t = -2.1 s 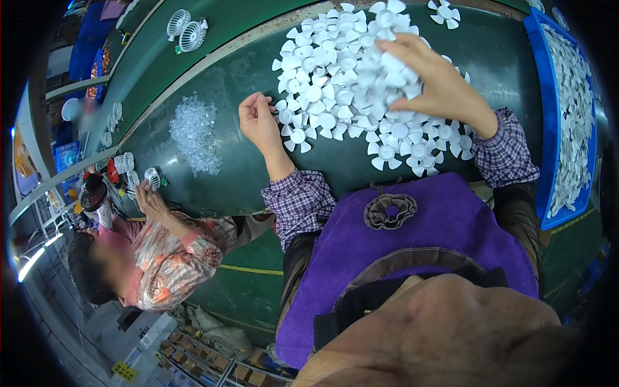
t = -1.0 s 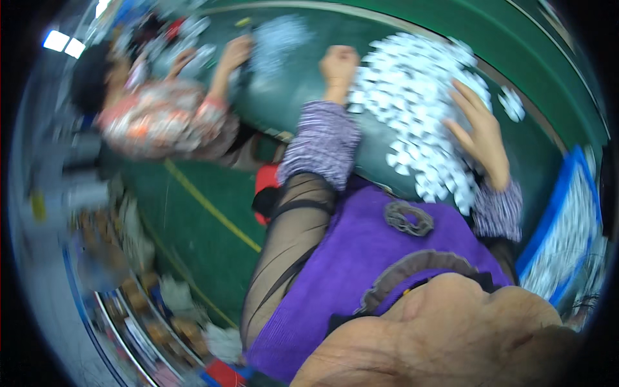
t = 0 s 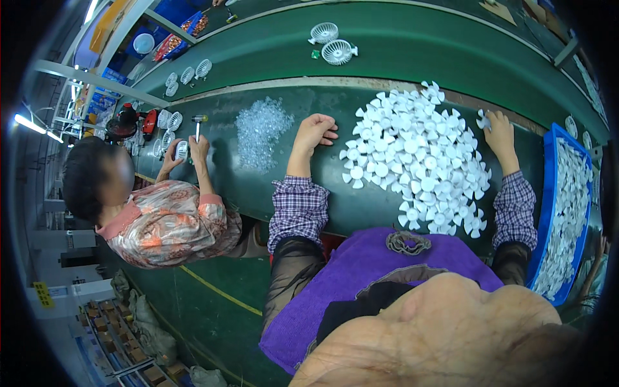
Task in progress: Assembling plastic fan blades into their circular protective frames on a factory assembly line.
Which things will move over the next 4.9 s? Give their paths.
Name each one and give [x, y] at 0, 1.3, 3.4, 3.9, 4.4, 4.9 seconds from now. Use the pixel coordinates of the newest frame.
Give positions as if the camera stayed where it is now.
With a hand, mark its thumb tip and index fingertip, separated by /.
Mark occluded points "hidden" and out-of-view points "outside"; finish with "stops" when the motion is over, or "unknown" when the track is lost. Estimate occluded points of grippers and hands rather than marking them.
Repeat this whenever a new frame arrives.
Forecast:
white round fan guard: [337, 52] [310, 57] [467, 102] [533, 75] stops
white plastic fan blade: [432, 93] [432, 93] [432, 93] [432, 93] [472, 110] [476, 114]
left hand: [330, 118]/[331, 119] [295, 73]/[288, 71] [425, 147]/[420, 127] [412, 152]/[414, 149] [394, 149]/[396, 146] [389, 104]/[389, 103]
right hand: [489, 129]/[488, 115] [480, 129]/[485, 122] [459, 120]/[456, 113] [443, 106]/[430, 83] [477, 111]/[474, 104] [476, 119]/[481, 111]

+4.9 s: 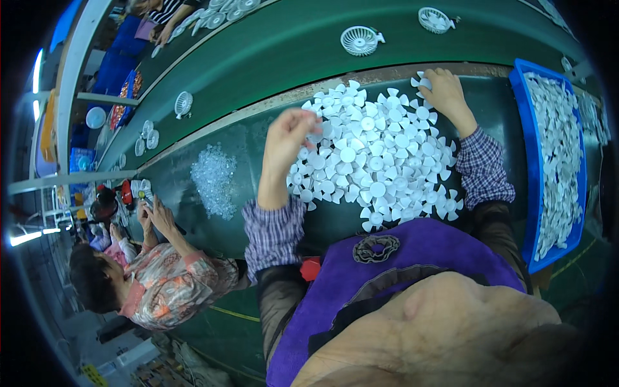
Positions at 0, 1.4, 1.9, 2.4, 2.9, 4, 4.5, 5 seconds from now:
white round fan guard: [359, 41] [294, 127] [311, 134] [314, 160] [387, 68] [474, 48] [483, 53] [483, 53]
white round fan guard: [183, 103] [183, 103] [183, 103] [183, 103] [183, 103] [183, 103] [183, 103] [232, 71]
white plastic fan blade: [422, 83] [412, 80] [349, 117] hidden hidden hidden hidden hidden
left hand: [311, 119]/[313, 115] [302, 127]/[300, 104] [351, 127]/[339, 98] [362, 136]/[352, 115] [310, 141]/[298, 126] [265, 169]/[266, 169] [256, 145]/[257, 142] [263, 59]/[262, 65]
right hand: [424, 87]/[428, 76] [418, 92]/[420, 76] [357, 123]/[351, 101] [373, 135]/[368, 110] [412, 73]/[409, 56] [473, 56]/[480, 53] [436, 83]/[440, 73] [433, 85]/[438, 77]

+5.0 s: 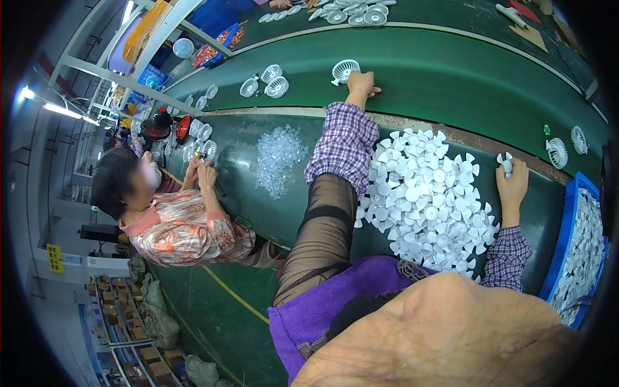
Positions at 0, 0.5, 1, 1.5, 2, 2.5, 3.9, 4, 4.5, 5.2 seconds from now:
white round fan guard: [345, 71] [360, 70] [325, 105] [315, 139] [367, 154] [391, 172] hidden hidden [525, 117] [525, 117]
white plastic fan blade: [505, 164] [506, 164] [508, 163] [509, 162] [469, 155] hidden hidden hidden hidden hidden
white plastic fan blade: hidden hidden hidden hidden hidden hidden [468, 159] [468, 159] [467, 159] [502, 162]
left hand: [371, 73]/[368, 79] [363, 76]/[365, 85] [318, 113]/[312, 109] [330, 140]/[335, 133] [377, 158]/[380, 143] [419, 179]/[410, 152] [332, 168]/[333, 167] [330, 167]/[331, 167] [337, 167]/[338, 167] [339, 160]/[340, 161]
right hand: [504, 166]/[511, 161] [505, 167]/[513, 161] [506, 166]/[513, 160] [507, 166]/[514, 161] [471, 165]/[479, 148] [421, 176]/[415, 157] [498, 161]/[499, 153] [484, 159]/[484, 150] [475, 166]/[471, 151] [502, 166]/[509, 160]

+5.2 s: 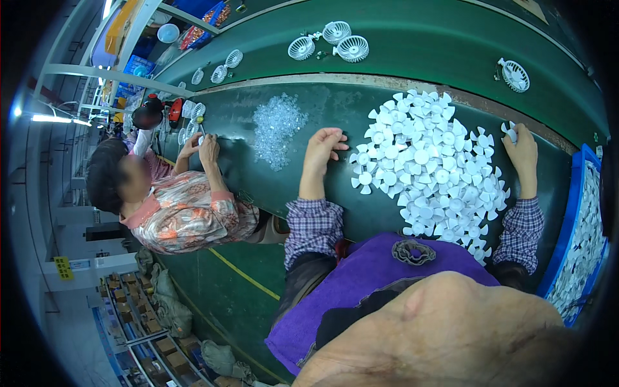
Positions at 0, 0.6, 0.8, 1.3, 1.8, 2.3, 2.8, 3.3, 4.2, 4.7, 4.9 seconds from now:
white round fan guard: [353, 48] [362, 48] [358, 47] [365, 117] [429, 123] [426, 145] [448, 148] [545, 97] stops
white round fan guard: [337, 33] [337, 33] [337, 33] [337, 33] [337, 33] [337, 33] [337, 33] [337, 33] [415, 41] [364, 117] [361, 137]
white round fan guard: [301, 47] [301, 47] [301, 47] [301, 47] [301, 47] [301, 47] [301, 47] [301, 47] [389, 29] [351, 100] [341, 114]
white plastic fan blade: [509, 132] [511, 137] [511, 136] [510, 138] [432, 124] [431, 141] hidden hidden hidden hidden hidden
left hand: [338, 131]/[339, 131] [352, 58]/[350, 59] [351, 61]/[353, 59] [360, 112]/[367, 109] [414, 139]/[417, 112] [428, 138]/[424, 122] [436, 151]/[434, 130] [362, 75]/[348, 61] [396, 45]/[389, 39] [345, 121]/[344, 112] [337, 139]/[336, 125]
right hand: [509, 136]/[516, 130] [511, 142]/[517, 136] [511, 141]/[517, 135] [511, 142]/[517, 136] [438, 137]/[444, 117] [442, 146]/[446, 125] [457, 146]/[456, 132] [508, 131]/[508, 135] [508, 131]/[509, 135] [509, 134]/[510, 137] [506, 128]/[508, 130]

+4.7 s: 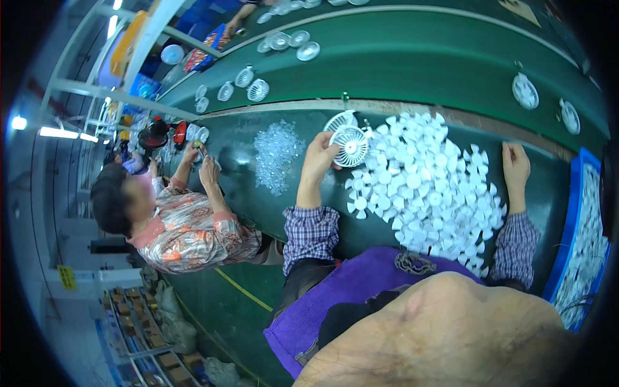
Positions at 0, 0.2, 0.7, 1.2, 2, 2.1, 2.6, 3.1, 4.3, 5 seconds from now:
white round fan guard: [349, 146] [354, 169] [381, 180] [379, 170] [407, 180] [410, 186] [470, 118] hidden [557, 142] [557, 142]
white round fan guard: [340, 125] [332, 140] [331, 145] [331, 145] [331, 145] [331, 145] [331, 145] [330, 144] [395, 145] [405, 175]
white plastic fan blade: [476, 159] [476, 159] [475, 154] [449, 144] hidden hidden hidden hidden hidden hidden
white plastic fan blade: hidden hidden hidden hidden hidden hidden hidden [474, 171] [407, 152] hidden
left hand: [337, 145]/[336, 136] [329, 164]/[328, 150] [366, 160]/[367, 150] [388, 158]/[386, 132] [423, 174]/[420, 155] [426, 179]/[423, 160] [346, 148]/[341, 139] [318, 140]/[315, 141] [392, 163]/[388, 130] [419, 173]/[414, 152]
right hand: [505, 143]/[506, 146] [501, 138]/[504, 140] [477, 161]/[480, 150] [454, 157]/[458, 137] [434, 177]/[441, 154] [434, 183]/[437, 159] [488, 135]/[487, 122] [481, 177]/[478, 161] [421, 162]/[423, 142] [429, 173]/[432, 150]

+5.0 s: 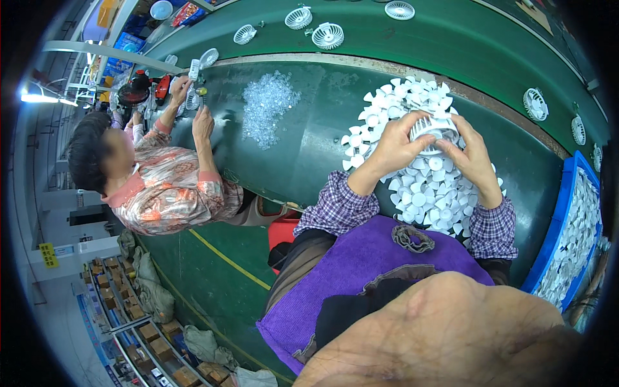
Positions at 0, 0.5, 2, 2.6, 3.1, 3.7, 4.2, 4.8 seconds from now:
white round fan guard: [433, 134] [484, 95] hidden [545, 100] stops
white round fan guard: [328, 36] [328, 36] [378, 104] [406, 117] [430, 115] [441, 131] [441, 145] [480, 104]
white plastic fan blade: hidden hidden hidden [467, 149] [461, 131] [447, 134] hidden hidden
left hand: [433, 139]/[430, 117] [406, 114]/[404, 103] [360, 107]/[367, 94] [394, 120]/[397, 105] [416, 129]/[424, 108] [438, 137]/[436, 117] [437, 147]/[435, 132] [399, 134]/[404, 132]
right hand: [444, 141]/[449, 119] [495, 108]/[498, 97] [497, 151]/[498, 148] [466, 154]/[470, 150] [466, 146]/[474, 128] [458, 140]/[469, 119] [447, 149]/[451, 136] [505, 159]/[507, 150]

